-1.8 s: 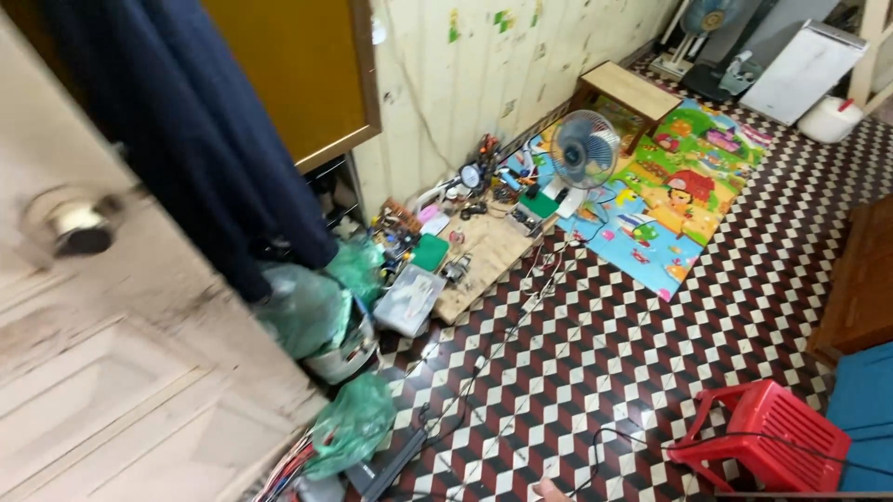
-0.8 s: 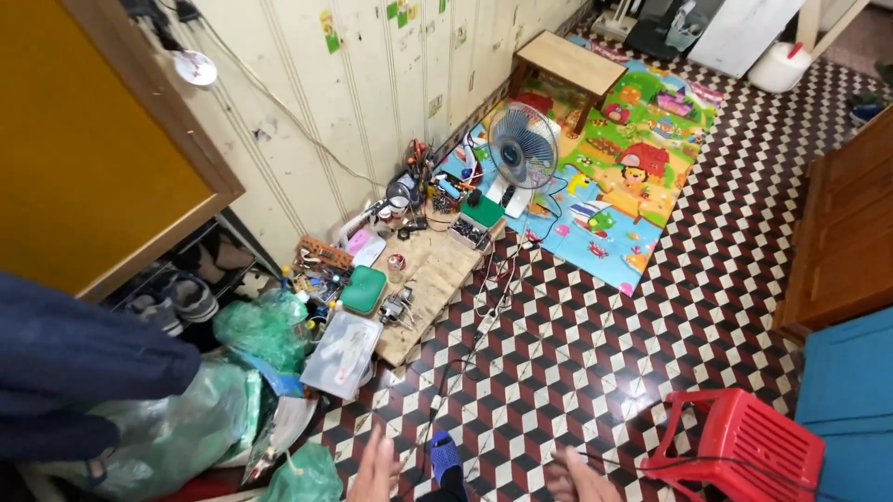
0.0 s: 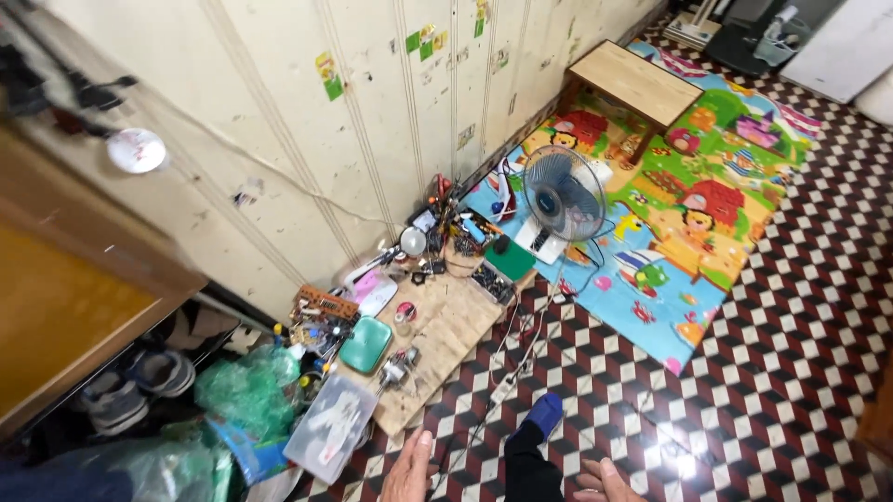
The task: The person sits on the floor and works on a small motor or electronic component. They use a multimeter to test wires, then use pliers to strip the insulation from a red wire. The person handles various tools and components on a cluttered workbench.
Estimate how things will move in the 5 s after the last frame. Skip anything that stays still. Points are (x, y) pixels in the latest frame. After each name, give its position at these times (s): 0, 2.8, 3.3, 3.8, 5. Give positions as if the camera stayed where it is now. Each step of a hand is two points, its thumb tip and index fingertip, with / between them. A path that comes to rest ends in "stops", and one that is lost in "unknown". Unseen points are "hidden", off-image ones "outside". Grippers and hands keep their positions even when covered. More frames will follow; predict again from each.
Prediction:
left hand: (424, 428)/(425, 428) (422, 204)/(418, 207) (425, 199)/(422, 204) stops

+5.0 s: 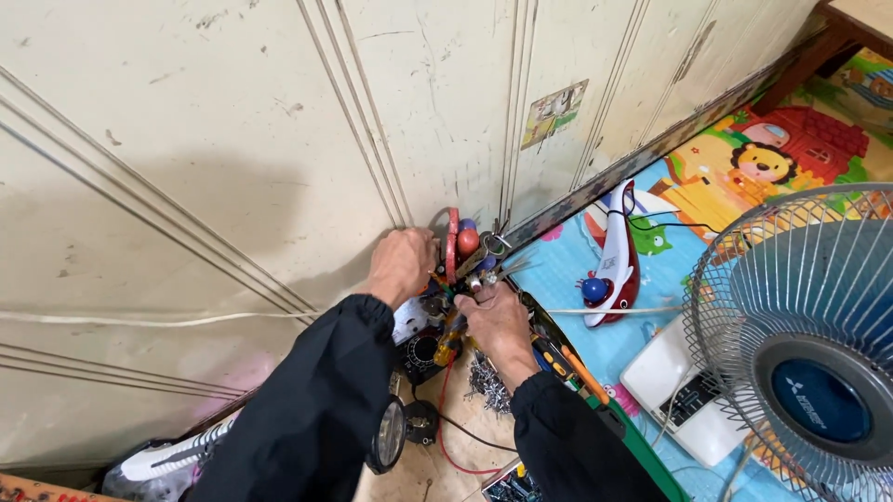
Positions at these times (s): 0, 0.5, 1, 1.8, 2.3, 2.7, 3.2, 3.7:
short red wire: hidden (432, 204) (388, 351) outside outside outside outside outside
left hand: (433, 249)/(435, 255) (415, 168)/(418, 193) (287, 323)/(339, 310) outside unknown
right hand: (462, 302)/(479, 301) (460, 306)/(472, 312) (598, 392)/(580, 369) outside outside outside outside outside

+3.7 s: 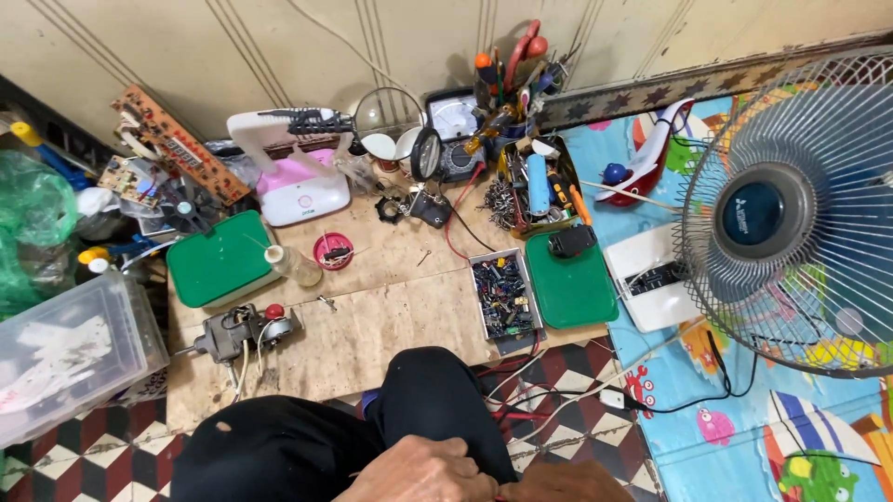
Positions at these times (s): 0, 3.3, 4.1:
short red wire: (495, 492) (524, 393) (500, 409)
left hand: (465, 492)/outside (517, 400)/(517, 402) (527, 386)/(517, 394)
right hand: (514, 497)/(505, 488) (552, 374)/(537, 372) (565, 368)/(550, 372)

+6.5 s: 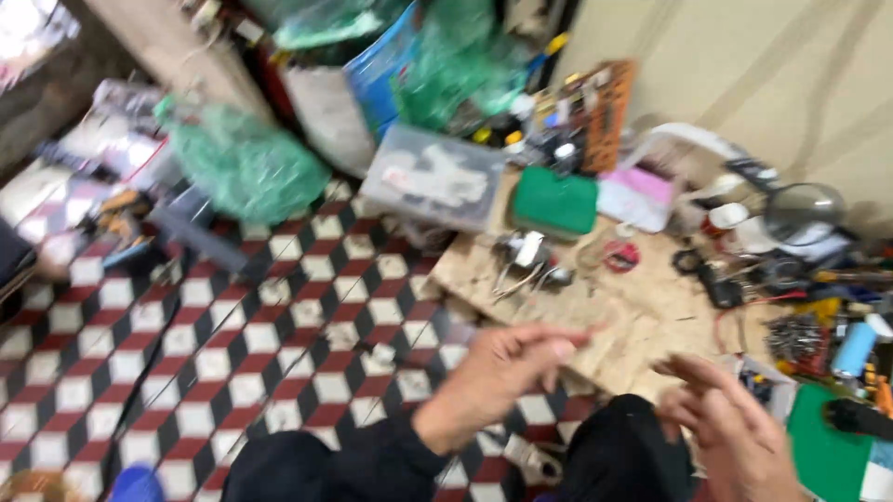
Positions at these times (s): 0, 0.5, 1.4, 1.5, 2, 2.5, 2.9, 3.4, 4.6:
short red wire: (575, 339) outside hidden hidden hidden hidden hidden hidden hidden
left hand: (569, 347)/(587, 337) outside unknown
right hand: (712, 400)/(681, 360) outside unknown

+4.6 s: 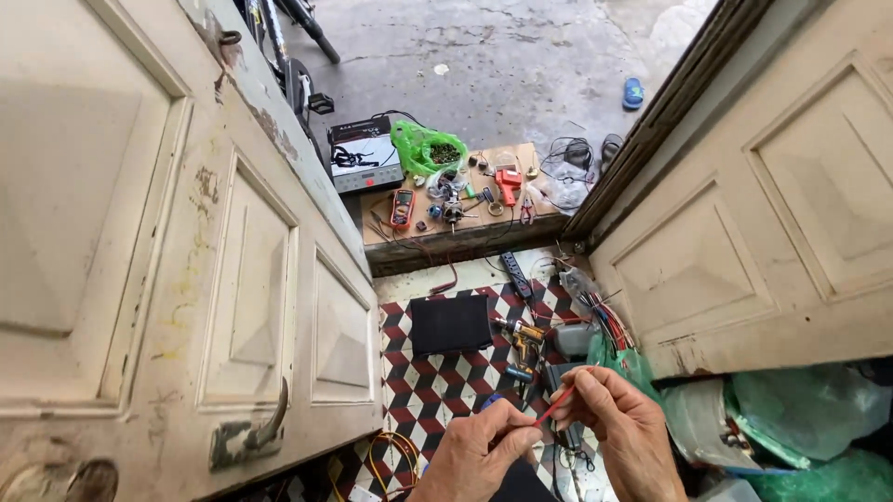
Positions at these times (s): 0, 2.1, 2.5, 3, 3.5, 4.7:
short red wire: (548, 411) (385, 62) (370, 76) (377, 85) hidden (404, 153)
red and black handled pliers: (527, 208) (527, 208) (527, 208) (527, 208) (527, 208) (545, 227)
left hand: (536, 431)/(531, 435) (383, 68)/(386, 67) (371, 74)/(368, 79) (375, 83)/(377, 89) (378, 89)/(377, 90) (404, 158)/(403, 152)
right hand: (585, 374)/(562, 383) (545, 183)/(564, 193) (541, 166)/(548, 181) (516, 186)/(520, 199) (517, 200)/(521, 209) (546, 216)/(547, 217)

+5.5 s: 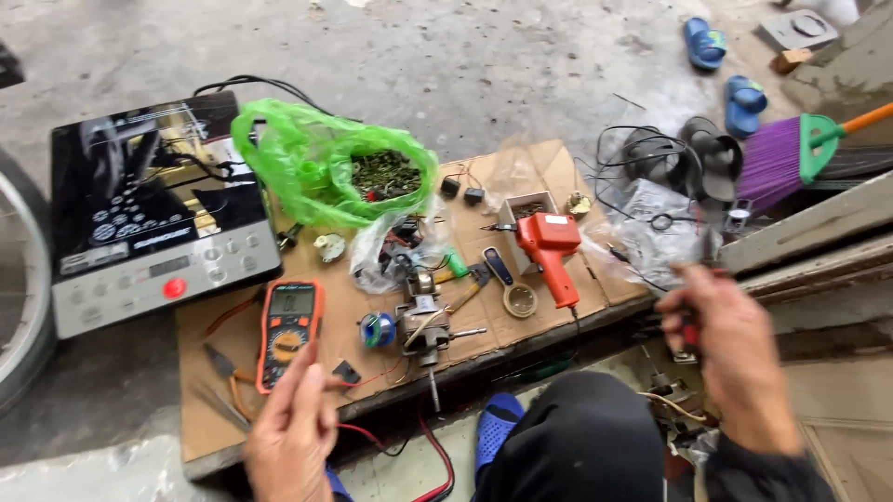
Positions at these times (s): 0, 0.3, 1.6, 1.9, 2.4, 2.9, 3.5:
short red wire: (311, 356) (244, 426) (3, 497) (9, 499) (41, 475) (82, 468) (176, 436)
red and black handled pliers: (696, 307) (607, 272) (598, 280) stops
left hand: (319, 376)/(310, 346) (237, 411)/(233, 381) (2, 501)/outside outside (46, 494)/(57, 455) (79, 473)/(80, 451) (162, 429)/(175, 416)
right hand: (681, 275)/(671, 289) (595, 280)/(614, 269) (492, 374)/(483, 362) (412, 499)/(412, 487) (374, 487)/(381, 474) (365, 491)/(371, 473) (353, 495)/(367, 477)

